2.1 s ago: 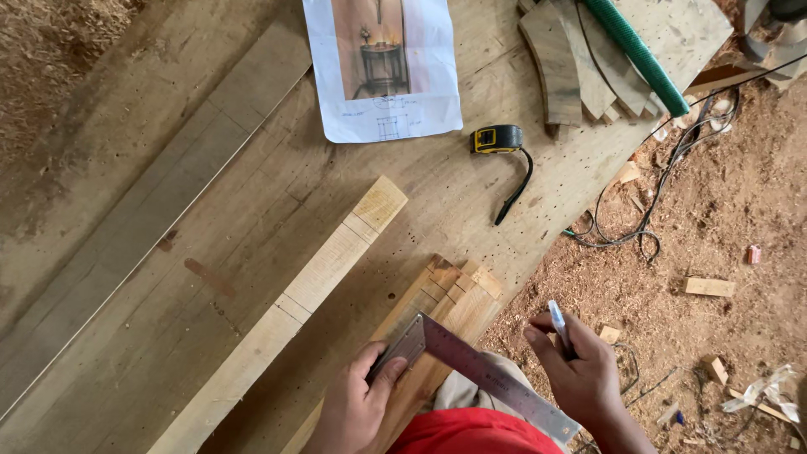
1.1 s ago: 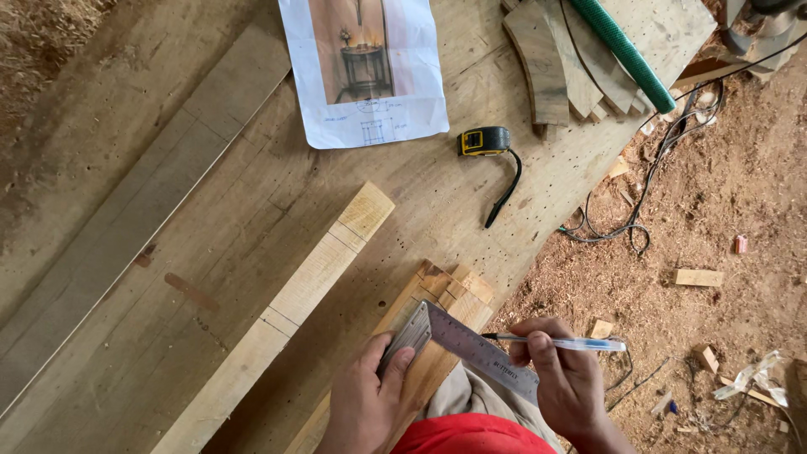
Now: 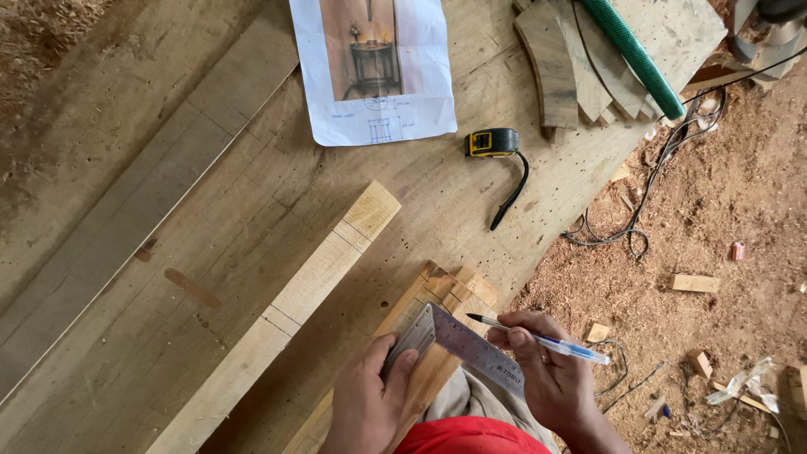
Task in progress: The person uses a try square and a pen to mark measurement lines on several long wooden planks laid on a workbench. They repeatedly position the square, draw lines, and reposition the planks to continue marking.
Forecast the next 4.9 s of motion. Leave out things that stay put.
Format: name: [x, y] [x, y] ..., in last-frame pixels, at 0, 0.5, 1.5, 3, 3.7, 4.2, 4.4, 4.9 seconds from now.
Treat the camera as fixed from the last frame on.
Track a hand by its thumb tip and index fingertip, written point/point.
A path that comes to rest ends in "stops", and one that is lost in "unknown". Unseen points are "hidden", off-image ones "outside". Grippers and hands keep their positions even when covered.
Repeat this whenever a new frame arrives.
metal try square: [469, 346] [473, 336] [472, 336] [466, 349] [501, 376] [503, 441] outside outside
blue and white pen: [540, 338] [545, 339] [528, 338] [577, 356] [544, 404] outside outside outside
left hand: [412, 352]/[396, 338] [417, 342]/[404, 331] [419, 344]/[403, 331] [409, 353]/[395, 342] [423, 431]/[407, 393] outside/[404, 449] outside outside
right hand: [521, 335]/[505, 324] [525, 334]/[510, 322] [505, 331]/[495, 318] [558, 343]/[538, 340] [530, 420]/[547, 378] outside/[544, 435] outside outside

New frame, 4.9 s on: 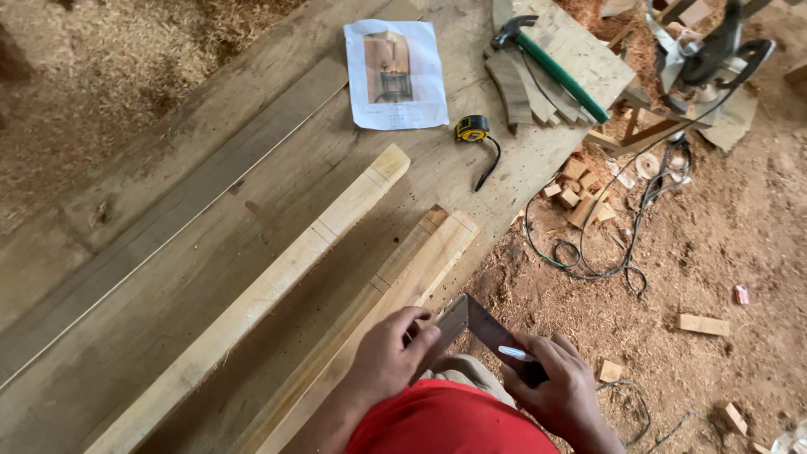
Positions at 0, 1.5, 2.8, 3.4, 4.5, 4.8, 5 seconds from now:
metal try square: [487, 328] [505, 343] [525, 365] [534, 371] [524, 350] [527, 336] [534, 328]
blue and white pen: [516, 354] [532, 363] [551, 380] [558, 390] [545, 358] [549, 342] [558, 337]
long curved wooden plank: [345, 343] [304, 293] [306, 278] [298, 274] [289, 308] [339, 353] [341, 362]
left hand: [434, 332]/[425, 316] [300, 334]/[278, 288] [302, 325]/[279, 285] [297, 315]/[274, 280] [300, 332]/[273, 289] [350, 368]/[327, 321] [358, 372]/[337, 329]
right hand: [506, 369]/[520, 337] [521, 381]/[531, 352] [536, 397]/[550, 377] [536, 401]/[553, 381] [528, 380]/[539, 361] [539, 366]/[547, 352] [546, 358]/[551, 345]

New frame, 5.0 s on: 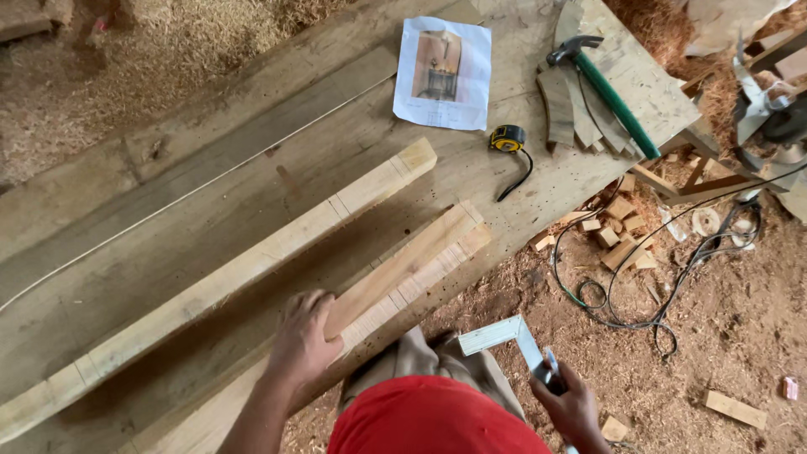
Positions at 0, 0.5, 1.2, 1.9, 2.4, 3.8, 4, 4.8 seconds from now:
metal try square: [528, 347] [474, 291] [403, 295] [419, 275] stops
blue and white pen: [551, 362] [502, 314] [450, 283] [457, 295] [456, 293] [458, 269] [458, 262] [465, 277]
long curved wooden plank: [325, 323] [355, 290] [383, 254] stops
left hand: [339, 337]/[329, 292] [373, 296]/[364, 270] [361, 279]/[361, 280] [382, 261]/[383, 261] stops
right hand: [532, 379]/[542, 369] [489, 328]/[499, 300] [436, 289]/[445, 275] [446, 297]/[454, 290] [447, 294]/[452, 289] [447, 268]/[455, 280] [447, 260]/[444, 266] [455, 271]/[449, 272]

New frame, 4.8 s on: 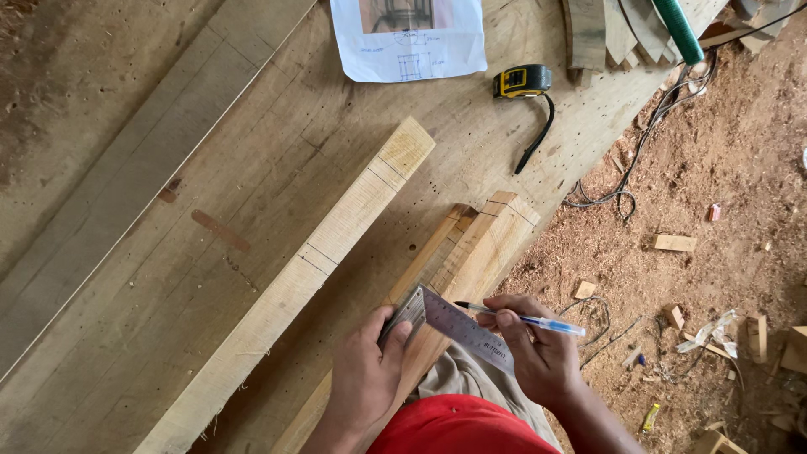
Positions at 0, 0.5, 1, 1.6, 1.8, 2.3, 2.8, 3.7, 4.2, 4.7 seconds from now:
metal try square: [459, 325] [457, 325] [454, 323] [454, 321] [451, 331] [452, 335] [450, 332] [449, 333] [442, 342] [236, 429]
blue and white pen: [522, 319] [507, 324] [533, 349] [549, 355] [554, 364] [540, 356] [535, 359] [509, 343] [586, 332] [463, 443]
left hand: [408, 322]/[398, 314] [406, 322]/[395, 311] [405, 319]/[394, 309] [403, 317]/[392, 307] [397, 328]/[386, 314] [399, 331]/[387, 317] [399, 328]/[388, 317] [399, 330]/[389, 319] [384, 340]/[379, 328] outside
right hand: [508, 315]/[491, 306] [488, 319]/[477, 306] [508, 339]/[502, 332] [521, 344]/[511, 336] [528, 353]/[517, 344] [519, 348]/[508, 335] [510, 349]/[502, 338] [482, 338]/[473, 323] [555, 332]/[538, 342] [419, 453]/[411, 403]

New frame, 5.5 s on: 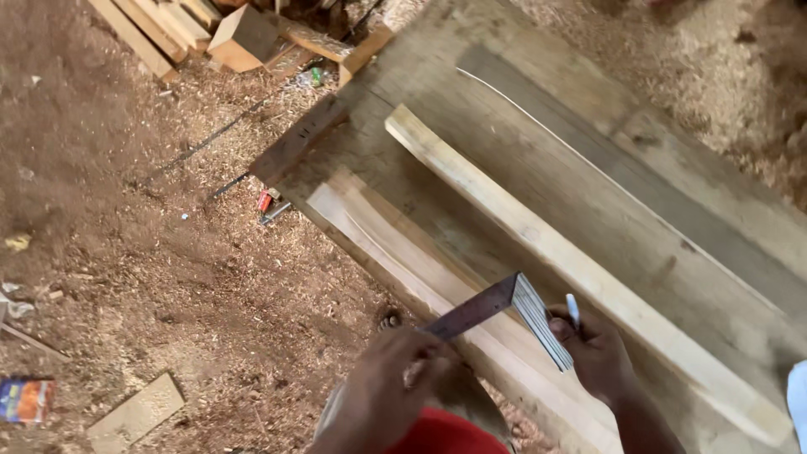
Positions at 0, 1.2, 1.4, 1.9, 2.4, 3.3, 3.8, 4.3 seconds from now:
metal try square: [485, 304] [428, 287] [424, 286] [423, 282] [425, 279] [420, 271] stops
blue and white pen: [574, 313] [484, 280] [483, 277] [482, 276] [484, 273] [436, 222] [456, 197] [460, 235]
left hand: [440, 369]/[437, 354] [411, 292]/[407, 299] [406, 289]/[404, 295] [404, 281]/[403, 287] [406, 279]/[405, 287] [411, 275]/[397, 271] [409, 271]/[391, 266] [405, 268]/[400, 271]
right hand: [554, 325]/[547, 314] [478, 292]/[479, 294] [475, 288]/[476, 293] [474, 286]/[472, 285] [477, 282]/[474, 282] [421, 231]/[423, 244] [438, 206]/[444, 213] [452, 254]/[448, 253]

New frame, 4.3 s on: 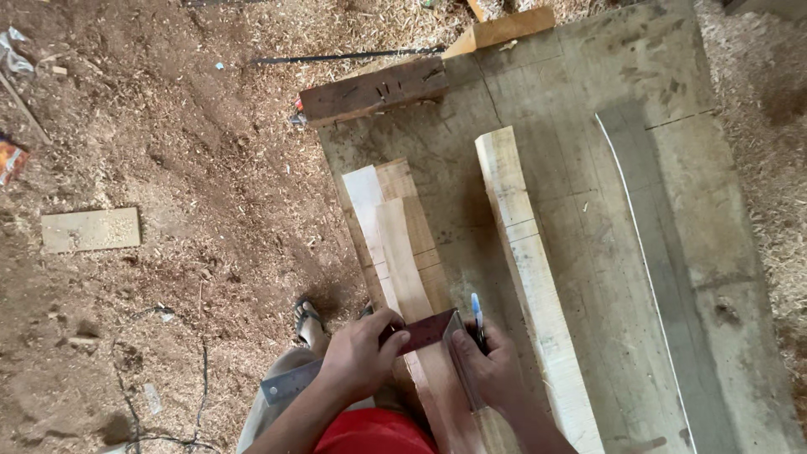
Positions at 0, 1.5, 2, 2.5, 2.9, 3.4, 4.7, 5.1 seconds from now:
metal try square: [424, 332] [422, 330] [420, 329] [426, 323] [505, 393] outside outside outside
blue and white pen: [478, 317] [478, 318] [447, 291] [519, 276] [587, 408] outside outside outside
long curved wooden plank: [420, 317] [420, 317] [420, 317] [420, 317] [420, 317] outside outside outside
left hand: [405, 333]/[397, 327] [404, 332]/[400, 331] [406, 329]/[396, 312] [409, 329]/[397, 307] [482, 392]/[492, 356] outside outside outside
right hand: [458, 333]/[454, 325] [458, 332]/[456, 324] [429, 299]/[426, 303] [494, 289]/[495, 294] [550, 433]/[548, 422] outside outside outside

